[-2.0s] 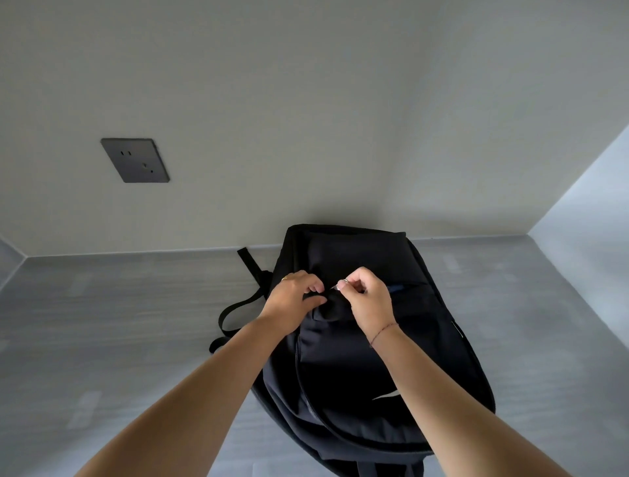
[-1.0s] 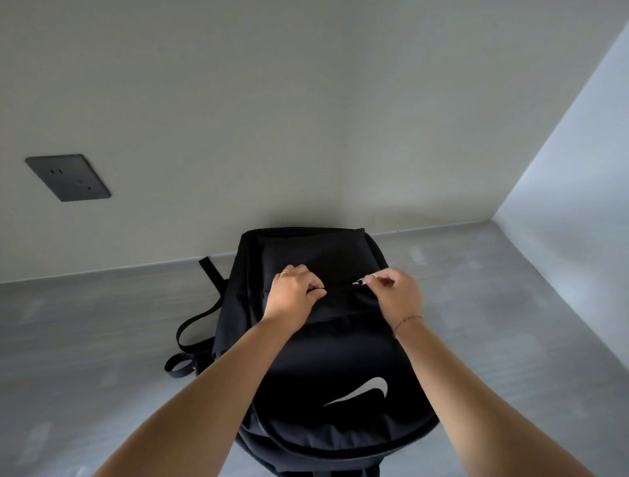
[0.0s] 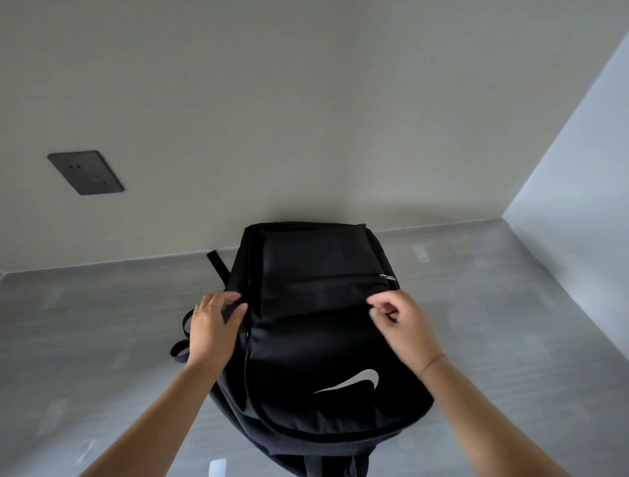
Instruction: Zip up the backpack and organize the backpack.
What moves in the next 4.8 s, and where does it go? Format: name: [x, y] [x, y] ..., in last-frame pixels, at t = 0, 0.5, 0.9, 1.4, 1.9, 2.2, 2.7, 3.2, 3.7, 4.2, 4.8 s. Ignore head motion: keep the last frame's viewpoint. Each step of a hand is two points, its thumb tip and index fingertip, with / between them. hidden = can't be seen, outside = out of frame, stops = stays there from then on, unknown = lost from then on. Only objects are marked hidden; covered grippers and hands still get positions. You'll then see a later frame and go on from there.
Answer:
black Nike backpack: [319, 336] [323, 333] [313, 337] [303, 343] [303, 341] [302, 347] [303, 342] [299, 354] [290, 351] [302, 344] [312, 335]
left hand: [242, 305]/[238, 297] [246, 341]/[233, 343] [241, 335]/[236, 343] [227, 319]/[227, 330] [230, 321]/[229, 332] [236, 326]/[232, 342] [253, 378]/[241, 397] [225, 367]/[218, 387] [323, 437]/[314, 391] [359, 440]/[352, 433] [424, 377]/[405, 367]
right hand: [370, 314]/[363, 305] [237, 367]/[253, 348] [241, 379]/[255, 356] [221, 336]/[237, 335] [236, 365]/[243, 379] [258, 409]/[264, 429] [253, 403]/[260, 413] [298, 449]/[311, 468] [385, 443]/[393, 464] [417, 409]/[415, 417] [427, 370]/[431, 380]

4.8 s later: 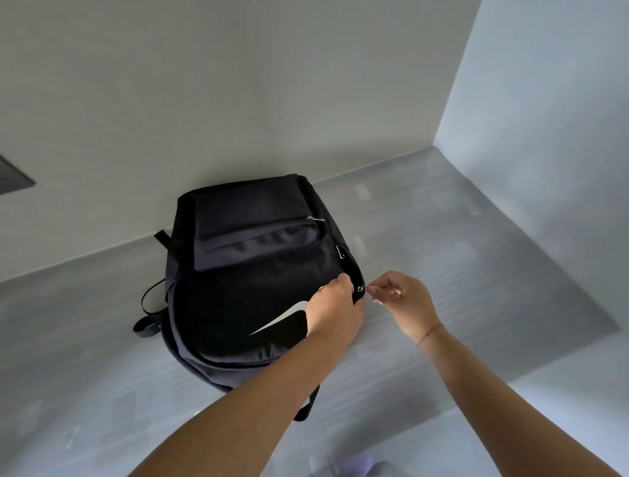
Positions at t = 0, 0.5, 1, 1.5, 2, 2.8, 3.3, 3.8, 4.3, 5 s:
black Nike backpack: [260, 280] [264, 278] [264, 280] [264, 287] [245, 281] [195, 230] [197, 202] [179, 222] [123, 248] [120, 242]
left hand: [364, 292]/[348, 289] [355, 291]/[348, 299] [237, 316]/[189, 315] [250, 350]/[241, 372] [232, 337]/[231, 337] [90, 158]/[112, 178] [175, 163]/[169, 169] [251, 229]/[185, 177] [167, 276]/[120, 240] [57, 287]/[71, 253]
right hand: [367, 287]/[370, 293] [354, 239]/[356, 244] [338, 282]/[351, 282] [313, 319]/[337, 313] [303, 309]/[303, 294] [232, 183]/[265, 156] [252, 171]/[264, 155] [182, 175]/[220, 199] [132, 232]/[124, 215] [144, 198]/[167, 134]

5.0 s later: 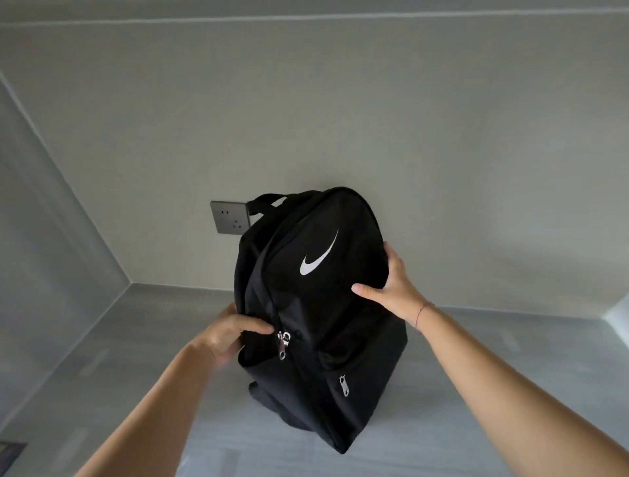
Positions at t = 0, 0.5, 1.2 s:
black Nike backpack: [319, 315] [337, 298] [363, 286]
left hand: [274, 337]/[282, 308] [280, 300]/[293, 277] [319, 240]/[307, 233]
right hand: [351, 286]/[379, 240] [375, 258]/[377, 246] [416, 259]/[424, 256]

